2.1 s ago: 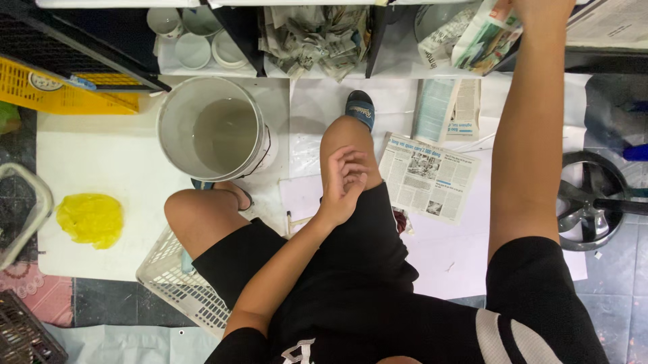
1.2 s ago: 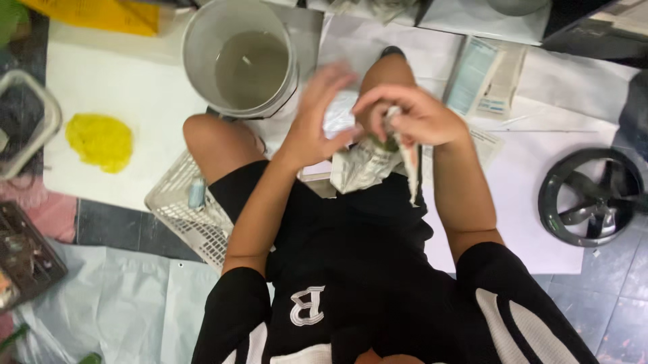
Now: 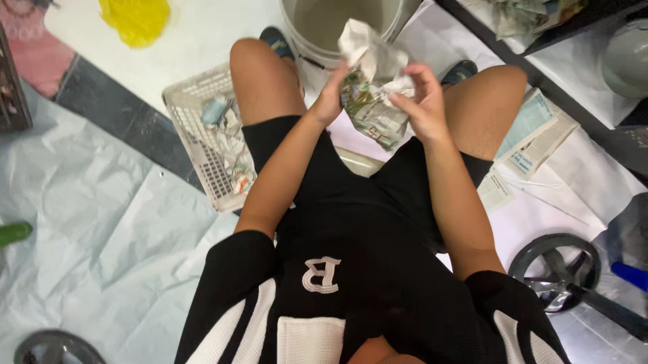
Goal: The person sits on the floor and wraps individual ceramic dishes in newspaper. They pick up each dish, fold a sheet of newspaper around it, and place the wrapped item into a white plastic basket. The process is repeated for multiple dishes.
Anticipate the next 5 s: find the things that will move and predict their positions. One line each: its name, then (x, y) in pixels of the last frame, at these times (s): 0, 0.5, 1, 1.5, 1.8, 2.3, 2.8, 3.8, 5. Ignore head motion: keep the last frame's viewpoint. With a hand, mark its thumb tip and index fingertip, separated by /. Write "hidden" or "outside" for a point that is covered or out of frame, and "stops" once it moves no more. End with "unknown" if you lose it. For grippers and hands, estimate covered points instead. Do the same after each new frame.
newspaper sheet with colour print: (375, 86) (359, 75) (384, 78) (401, 78) (380, 97) (380, 81) (379, 89) (391, 67) (393, 109)
left hand: (349, 67)/(368, 64) (347, 81)/(314, 37) (353, 54)/(364, 54) (370, 72)/(366, 62) (343, 69)/(344, 66) (342, 81)/(339, 67) (349, 93)/(350, 86) (321, 68)/(324, 45) (374, 90)/(368, 85)
right hand: (393, 96)/(405, 72) (389, 106)/(389, 77) (427, 82)/(436, 56) (438, 99)/(435, 84) (417, 87)/(422, 79) (418, 71)/(422, 64) (449, 71)/(429, 75) (428, 65)/(441, 50) (426, 69)/(427, 67)

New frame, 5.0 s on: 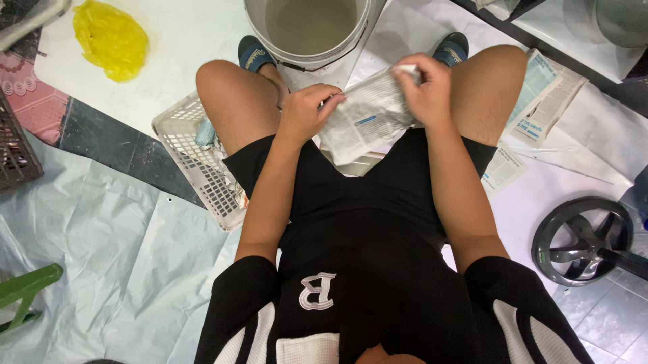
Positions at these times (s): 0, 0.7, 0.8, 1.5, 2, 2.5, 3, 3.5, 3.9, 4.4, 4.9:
newspaper sheet with colour print: (369, 113) (364, 120) (370, 116) (362, 92) (363, 72) (359, 101) (344, 99) (354, 108) (363, 109) (349, 126) (357, 98)
left hand: (345, 98)/(340, 94) (359, 96)/(354, 91) (356, 98)/(352, 95) (341, 100)/(339, 89) (336, 87)/(337, 77) (315, 82)/(321, 91) (309, 77)/(318, 67) (343, 95)/(340, 86) (335, 100)/(335, 97) (348, 113)/(343, 106) (344, 99)/(343, 87)
right hand: (396, 69)/(397, 66) (388, 68)/(382, 65) (404, 58)/(399, 55) (393, 67)/(404, 50) (379, 75)/(376, 66) (379, 96)/(375, 94) (368, 93)/(365, 86) (370, 75)/(369, 70) (385, 78)/(382, 72) (360, 126)/(360, 106) (363, 104)/(365, 91)

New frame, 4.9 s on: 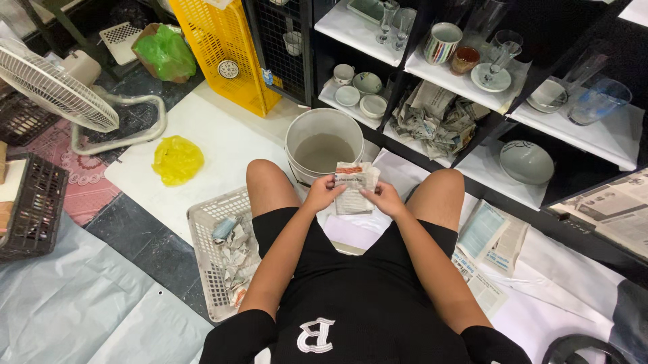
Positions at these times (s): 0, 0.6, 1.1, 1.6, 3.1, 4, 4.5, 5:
newspaper sheet with colour print: (354, 188) (357, 194) (345, 185) (351, 185) (359, 173) hidden hidden hidden
left hand: (345, 187)/(345, 182) (333, 191)/(346, 190) (326, 180)/(337, 171) (343, 175)/(344, 172) (345, 177)/(349, 168) (384, 183)/(390, 165) (396, 193)/(404, 180) (399, 192)/(406, 182)
right hand: (359, 191)/(360, 185) (360, 192)/(359, 187) (355, 188)/(355, 185) (359, 174)/(359, 173) (358, 177)/(360, 165) (468, 135)/(476, 137) unknown

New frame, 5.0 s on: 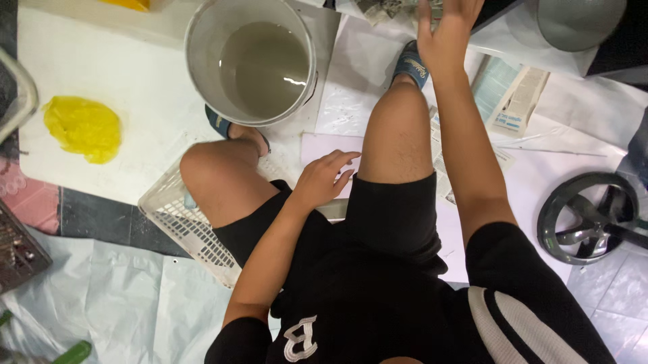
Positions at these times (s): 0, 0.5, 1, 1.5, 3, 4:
newspaper sheet with red headline: (224, 267) (224, 267) (224, 267) (234, 235) (207, 220) (355, 218)
left hand: (353, 171)/(359, 154) (279, 193)/(276, 183) (166, 244)/(160, 239) (239, 232)/(220, 238) (212, 229)/(205, 224) (341, 239)/(335, 219)
right hand: (424, 4)/outside (273, 189)/(260, 180) (202, 302)/(204, 292) (209, 263)/(209, 258) (207, 266)/(206, 260) (382, 220)/(391, 197)

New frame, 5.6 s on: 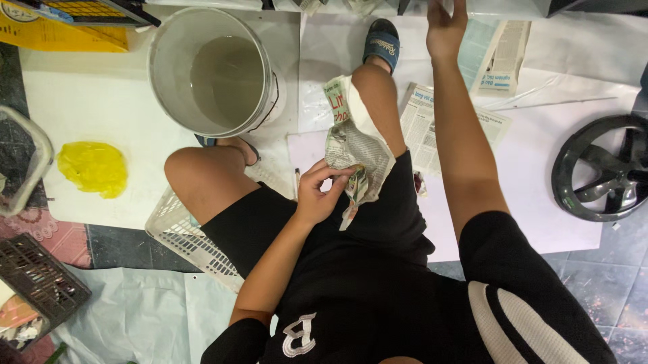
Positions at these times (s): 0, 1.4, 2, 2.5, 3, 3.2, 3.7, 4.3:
newspaper sheet with red headline: (356, 152) (265, 150) (245, 156) (252, 180) (247, 185) (252, 179) (241, 195) (258, 191)
left hand: (346, 176)/(352, 169) (252, 181)/(253, 166) (217, 164)/(214, 155) (206, 188)/(209, 190) (213, 184)/(216, 191) (213, 185)/(215, 191) (183, 218)/(195, 190) (247, 183)/(242, 174)
right hand: outside (288, 127)/(288, 122) (273, 142)/(272, 135) (290, 137)/(279, 147) (270, 149)/(276, 149) (267, 156)/(269, 120) (270, 158)/(261, 119) (262, 166)/(256, 153)

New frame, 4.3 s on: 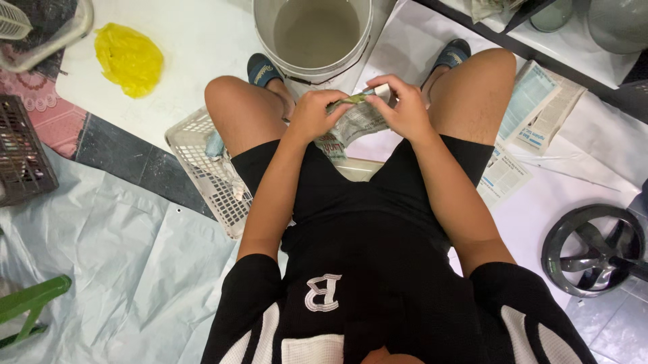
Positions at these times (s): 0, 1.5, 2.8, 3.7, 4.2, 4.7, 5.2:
newspaper sheet with red headline: (354, 119) (356, 126) (360, 83) (348, 80) (353, 113) (354, 100) (360, 110)
left hand: (352, 105)/(350, 96) (352, 103)/(349, 98) (335, 83)/(334, 79) (333, 86)/(335, 77) (340, 108)/(334, 111) (336, 97)/(338, 99) (346, 93)/(348, 86)
right hand: (369, 98)/(372, 83) (369, 89)/(377, 79) (440, 53)/(441, 39) (370, 87)/(368, 75) (382, 87)/(375, 80) (379, 93)/(378, 68) (374, 87)/(376, 84)

